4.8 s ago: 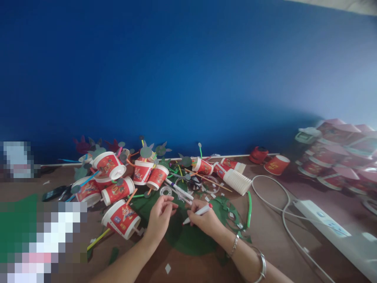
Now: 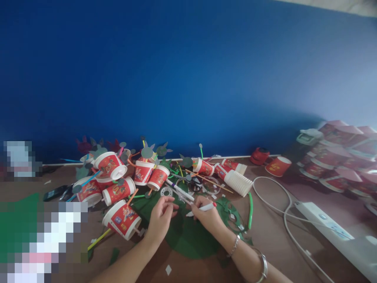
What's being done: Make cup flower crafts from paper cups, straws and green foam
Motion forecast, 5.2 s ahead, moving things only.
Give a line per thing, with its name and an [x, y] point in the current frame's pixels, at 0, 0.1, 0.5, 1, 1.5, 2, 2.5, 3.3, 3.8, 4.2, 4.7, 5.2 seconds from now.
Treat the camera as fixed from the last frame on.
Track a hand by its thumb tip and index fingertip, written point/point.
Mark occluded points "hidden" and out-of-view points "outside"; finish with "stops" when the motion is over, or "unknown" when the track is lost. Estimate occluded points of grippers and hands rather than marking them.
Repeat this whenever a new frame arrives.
right hand: [192, 205]/[197, 211] [192, 205]/[197, 211] [191, 206]/[196, 211] [191, 206]/[196, 211] [190, 205]/[195, 212] [193, 204]/[198, 210] [190, 204]/[196, 208] [187, 209]/[191, 214] stops

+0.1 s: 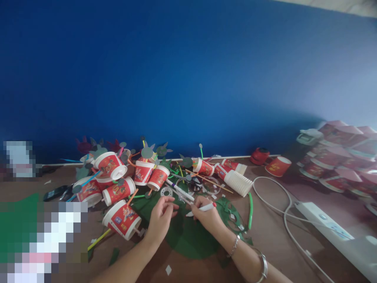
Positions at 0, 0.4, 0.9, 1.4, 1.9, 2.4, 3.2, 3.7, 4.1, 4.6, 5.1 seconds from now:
right hand: [192, 206]/[197, 212] [191, 206]/[196, 212] [191, 206]/[196, 212] [190, 206]/[195, 212] [193, 204]/[198, 210] [190, 204]/[196, 209] [187, 209]/[191, 214] stops

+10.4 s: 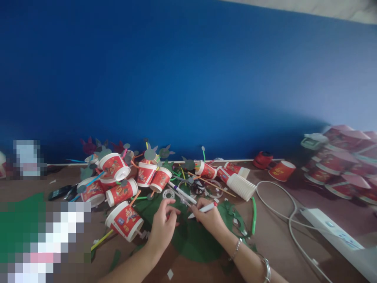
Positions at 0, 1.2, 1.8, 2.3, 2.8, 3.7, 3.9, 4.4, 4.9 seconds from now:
right hand: [192, 207]/[198, 213] [195, 205]/[201, 212] [197, 202]/[204, 211] [190, 209]/[196, 215] [190, 209]/[196, 215] [190, 208]/[195, 214] [189, 210]/[195, 215] [188, 211]/[194, 216] [199, 197]/[203, 208]

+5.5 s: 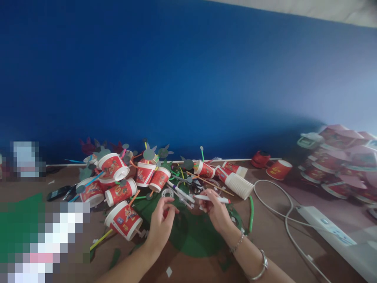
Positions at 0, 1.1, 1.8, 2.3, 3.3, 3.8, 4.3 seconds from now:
white marker with red end: [212, 199] [220, 196] [211, 208] [208, 222] [190, 222] [187, 195] hidden
left hand: [174, 205]/[174, 202] [187, 266]/[211, 240] [180, 199]/[188, 190] [188, 223]/[187, 199] [168, 204]/[175, 197] [156, 199]/[163, 192] [189, 216]/[195, 212]
right hand: [206, 190]/[203, 197] [215, 188]/[210, 190] [201, 200]/[205, 211] [189, 213]/[189, 228] [182, 222]/[185, 234] [182, 202]/[182, 207] [193, 182]/[190, 182]

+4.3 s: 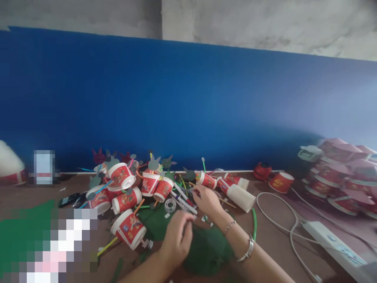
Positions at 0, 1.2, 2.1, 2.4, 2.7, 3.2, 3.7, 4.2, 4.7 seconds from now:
green foam sheet with curved edge: [194, 242] [196, 189] [172, 191] [172, 190] [180, 198] [183, 200] [184, 202] [180, 199] [177, 195]
black-handled scissors: hidden hidden [202, 194] [215, 201] [212, 220] [206, 222] [206, 223] [204, 220] [203, 217]
left hand: [191, 226]/[197, 223] [180, 218]/[171, 204] [171, 206]/[170, 209] [170, 206]/[170, 214] [172, 206]/[173, 210] [173, 207]/[173, 214] [174, 207]/[173, 215] [172, 207]/[171, 216] [172, 205]/[171, 212]
right hand: [195, 193]/[192, 192] [211, 204]/[210, 205] [208, 200]/[200, 194] [218, 212]/[213, 204] [219, 233]/[209, 221] [213, 237]/[205, 223] [214, 237]/[206, 226] [210, 232]/[204, 222] [209, 230]/[202, 221]

